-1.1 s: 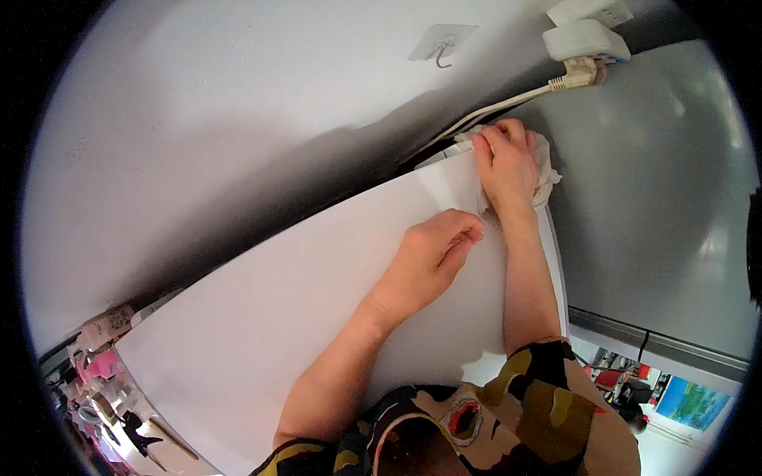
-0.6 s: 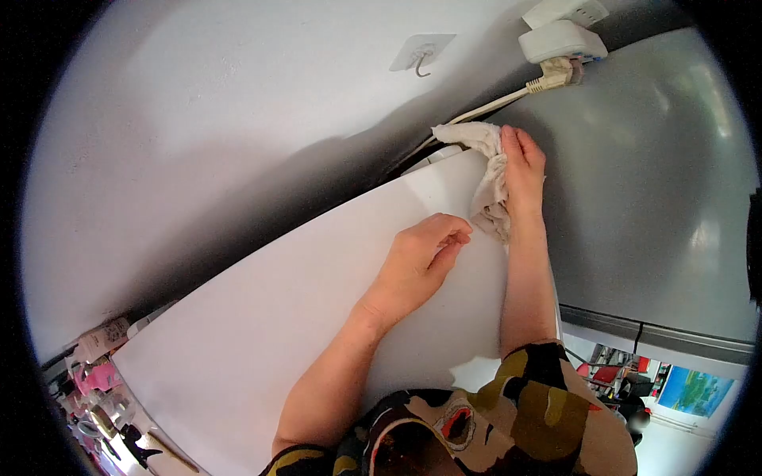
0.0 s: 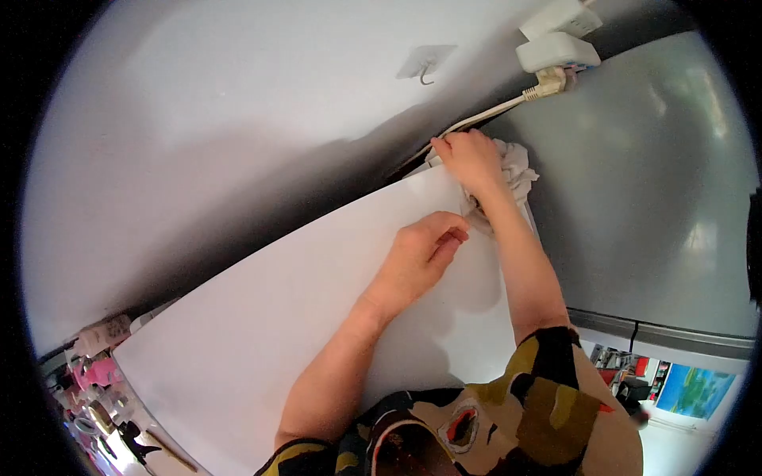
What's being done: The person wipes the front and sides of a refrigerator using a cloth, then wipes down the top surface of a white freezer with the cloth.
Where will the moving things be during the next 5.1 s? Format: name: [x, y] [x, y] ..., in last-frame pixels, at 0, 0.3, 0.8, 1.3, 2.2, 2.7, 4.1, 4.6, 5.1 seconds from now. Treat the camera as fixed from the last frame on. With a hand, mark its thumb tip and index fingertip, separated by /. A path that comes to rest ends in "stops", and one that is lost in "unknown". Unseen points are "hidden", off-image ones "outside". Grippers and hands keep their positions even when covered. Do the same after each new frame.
off-white cleaning cloth: [512, 174] [513, 174] [493, 176] [501, 174] [443, 248] [508, 205] [505, 202] [532, 301] [536, 310]
left hand: [453, 240]/[462, 229] [452, 239]/[461, 227] [457, 240]/[463, 227] [355, 193]/[363, 177] [340, 187]/[345, 169] [345, 185]/[351, 169] stops
right hand: [433, 143]/[447, 150] [441, 130]/[456, 139] [516, 133]/[500, 122] [429, 244]/[423, 203] [447, 287]/[442, 270] [512, 195]/[512, 174] [505, 168]/[504, 151] [538, 285]/[546, 267] [540, 282]/[547, 268]

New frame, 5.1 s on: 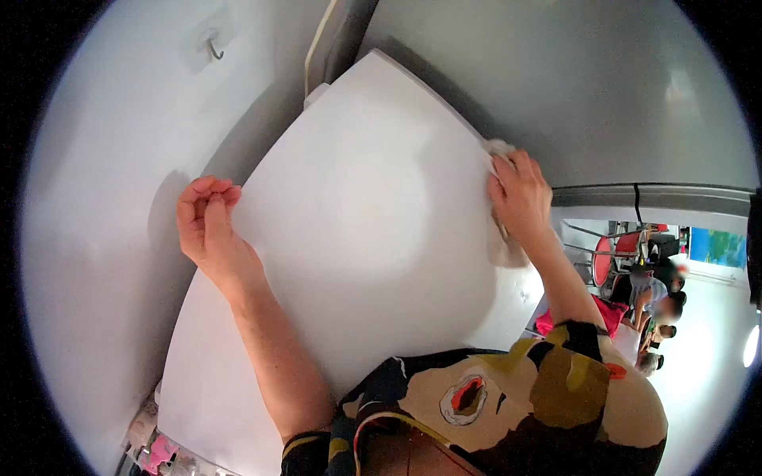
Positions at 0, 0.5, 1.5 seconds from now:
off-white cleaning cloth: [502, 208] [349, 254] [432, 173]
left hand: [215, 193]/[212, 173] [208, 195]/[203, 177] [195, 198]/[189, 180]
right hand: [494, 176]/[496, 156] [365, 282]/[342, 272] [421, 159]/[422, 123]

